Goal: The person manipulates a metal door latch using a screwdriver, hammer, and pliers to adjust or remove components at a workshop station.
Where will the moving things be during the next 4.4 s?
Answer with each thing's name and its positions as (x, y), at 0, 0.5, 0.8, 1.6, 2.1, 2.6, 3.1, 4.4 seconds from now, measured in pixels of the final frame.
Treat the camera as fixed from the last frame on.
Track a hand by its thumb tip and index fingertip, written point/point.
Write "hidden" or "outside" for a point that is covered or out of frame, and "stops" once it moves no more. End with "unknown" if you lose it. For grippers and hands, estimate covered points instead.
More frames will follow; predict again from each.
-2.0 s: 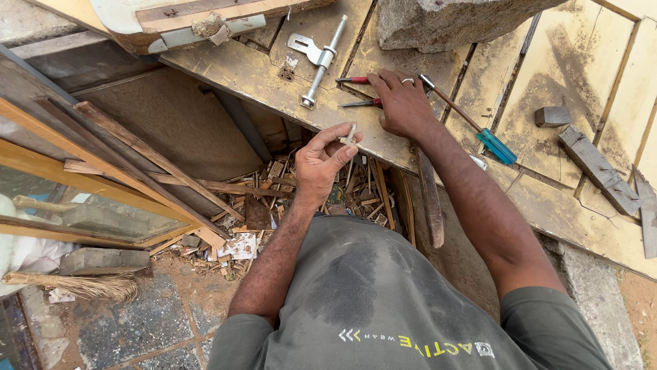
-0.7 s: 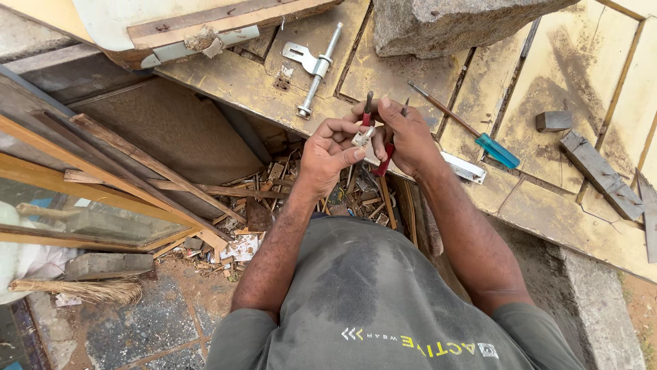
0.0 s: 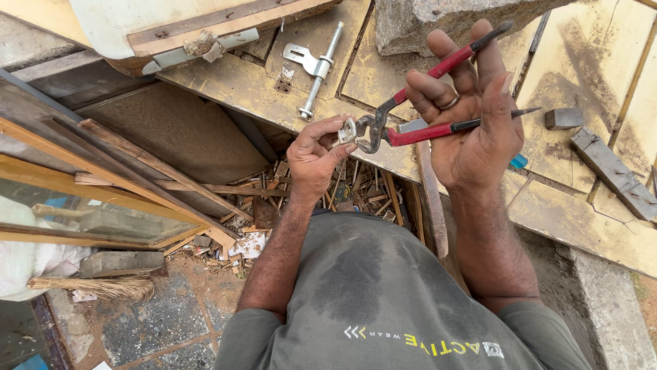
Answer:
red-handled pincer pliers: (421, 111) (421, 112) (424, 112) (428, 117) (429, 128) (440, 137) (449, 139) (454, 200)
small metal latch keeper: (348, 131) (351, 134) (351, 135) (354, 138) (361, 145) (371, 156) (378, 159) (382, 183)
left hand: (350, 148)/(340, 126) (352, 150)/(343, 131) (353, 153)/(344, 132) (356, 155)/(347, 136) (368, 161)/(362, 130) (379, 174)/(371, 146) (350, 162)/(378, 142) (377, 190)/(383, 171)
right hand: (513, 83)/(482, 34) (508, 83)/(480, 36) (512, 86)/(490, 36) (514, 93)/(491, 41) (518, 95)/(475, 77) (541, 90)/(497, 84) (558, 98)/(513, 88) (551, 225)/(501, 199)

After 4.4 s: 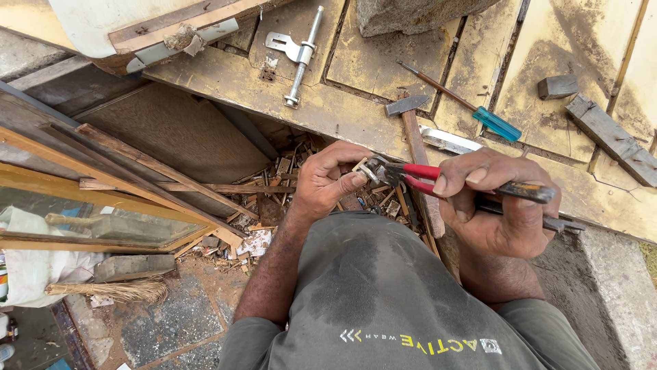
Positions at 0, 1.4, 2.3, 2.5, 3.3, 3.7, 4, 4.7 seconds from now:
red-handled pincer pliers: (431, 178) (434, 162) (431, 136) (426, 143) (435, 151) stops
small metal latch keeper: (368, 170) (372, 174) (353, 149) (357, 148) (365, 159) (363, 166) stops
left hand: (363, 177)/(368, 157) (362, 179)/(371, 161) (347, 147)/(351, 151) (349, 149)/(355, 146) (378, 171)/(367, 137) (382, 184)/(364, 143) (366, 183)/(359, 161) (358, 177)/(352, 168)
right hand: (528, 195)/(478, 173) (540, 147)/(480, 123) (505, 144)/(490, 78) (489, 164)/(485, 93) (533, 145)/(490, 127) (538, 129)/(500, 119) (545, 118)/(509, 110) (529, 112)/(498, 107)

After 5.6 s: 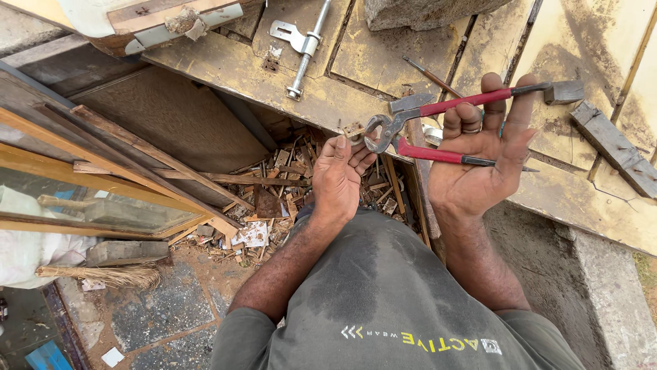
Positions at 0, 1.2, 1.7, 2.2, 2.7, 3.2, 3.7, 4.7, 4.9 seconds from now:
red-handled pincer pliers: (436, 131) (403, 107) (359, 71) stops
teal-handled screwdriver: (454, 92) (454, 92) (454, 92) (473, 101) (410, 176) (396, 179) (391, 181) (422, 169) (411, 181)
small metal latch keeper: (354, 139) (339, 140) (305, 143) (331, 129) (326, 114) (325, 119) (321, 122) (347, 138) (361, 148)
left hand: (340, 142)/(351, 142) (333, 149)/(330, 123) (292, 147)/(299, 126) (312, 131)/(330, 115) (312, 119)/(322, 99) (312, 127)/(321, 104) (309, 127)/(316, 107) (346, 151)/(345, 126) (362, 159)/(362, 134)
right hand: (537, 134)/(530, 82) (393, 102)/(387, 78) (360, 123)/(350, 82) (487, 122)/(501, 111) (433, 221)/(435, 184) (427, 224)/(427, 190) (426, 223)/(422, 192) (435, 186)/(443, 176) (419, 193)/(419, 187)

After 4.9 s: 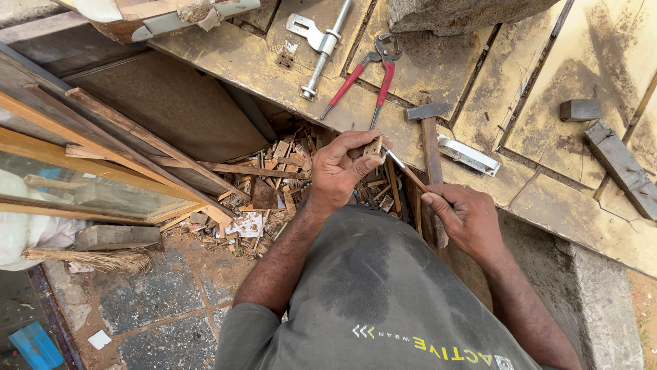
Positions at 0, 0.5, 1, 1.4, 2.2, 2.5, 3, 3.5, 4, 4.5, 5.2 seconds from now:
teal-handled screwdriver: (423, 187) (445, 179) (494, 123) (501, 131) stops
wooden-handled hammer: (433, 160) (433, 160) (433, 160) (434, 156) (485, 176) (450, 183) (466, 182) (446, 178) (454, 178) stops
small metal latch keeper: (374, 150) (376, 149) (373, 139) (369, 151) (398, 145) stops
left hand: (373, 162)/(375, 135) (374, 163)/(362, 122) (369, 146)/(367, 126) (369, 163)/(365, 141) (402, 151)/(401, 140) (398, 151)/(399, 140) stops
right hand: (426, 198)/(425, 192) (437, 176)/(448, 176) (480, 118)/(487, 113) (434, 158)/(439, 148) (453, 208)/(487, 185) (442, 215)/(459, 189) (450, 214)/(468, 187) (443, 212)/(451, 184) (448, 211)/(460, 183) stops

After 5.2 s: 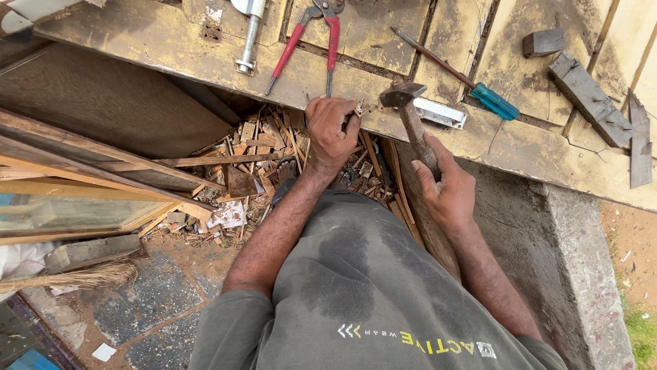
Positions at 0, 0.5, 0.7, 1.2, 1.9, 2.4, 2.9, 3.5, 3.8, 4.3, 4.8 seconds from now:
teal-handled screwdriver: (462, 78) (462, 78) (462, 78) (462, 78) (462, 78) (462, 78) (462, 78) (462, 78) (462, 78) (462, 78) (450, 68)
wooden-handled hammer: (416, 134) (471, 141) (484, 149) (515, 165) (530, 169) (547, 159) (545, 160) (471, 72) (468, 61) (455, 56) (455, 56)
small metal latch keeper: (359, 109) (391, 95) (405, 90) (440, 75) (438, 80) (455, 78) (458, 81) (384, 58) stops
silver door pull handle: (436, 112) (436, 112) (436, 112) (436, 112) (459, 90) (451, 99) (422, 98) stops
left hand: (354, 115)/(355, 103) (363, 91)/(375, 74) (369, 84)/(377, 66) (429, 81)/(436, 64) (441, 86)/(434, 84) (437, 83)/(431, 83) (449, 85)/(438, 72) (278, 124)/(273, 116) (225, 104)/(217, 98) (214, 103)/(208, 95) (211, 99)/(206, 89)
right hand: (414, 166)/(429, 136) (454, 171)/(480, 145) (462, 182)/(487, 159) (482, 187)/(510, 169) (490, 190)/(514, 168) (498, 182)/(523, 158) (505, 183)/(528, 160) (469, 105)/(486, 73) (479, 94)/(485, 65) (328, 62)/(328, 44) (464, 80)/(451, 61)

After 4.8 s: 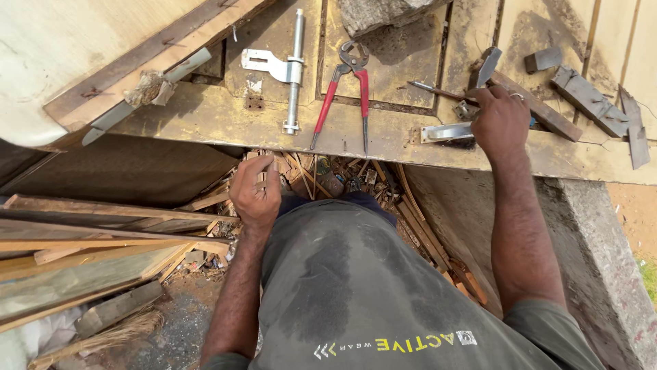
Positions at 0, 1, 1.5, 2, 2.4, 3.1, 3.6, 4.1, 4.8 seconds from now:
teal-handled screwdriver: (468, 100) (396, 149) (382, 150) (313, 112) (302, 91) (304, 105) (316, 109) (318, 119) (314, 120)
left hand: (272, 165)/(268, 157) (320, 173)/(311, 157) (328, 176)/(321, 165) (295, 140)/(296, 120) (288, 125)/(289, 113) (289, 127)/(289, 115) (290, 130)/(288, 113) (307, 133)/(309, 114) (306, 132)/(309, 114)
right hand: (487, 110)/(471, 96) (397, 167)/(378, 154) (406, 165)/(405, 136) (308, 134)/(315, 84) (275, 113)/(296, 68) (279, 129)/(283, 84) (306, 82)/(308, 88) (310, 98)/(323, 101) (297, 100)/(305, 98)

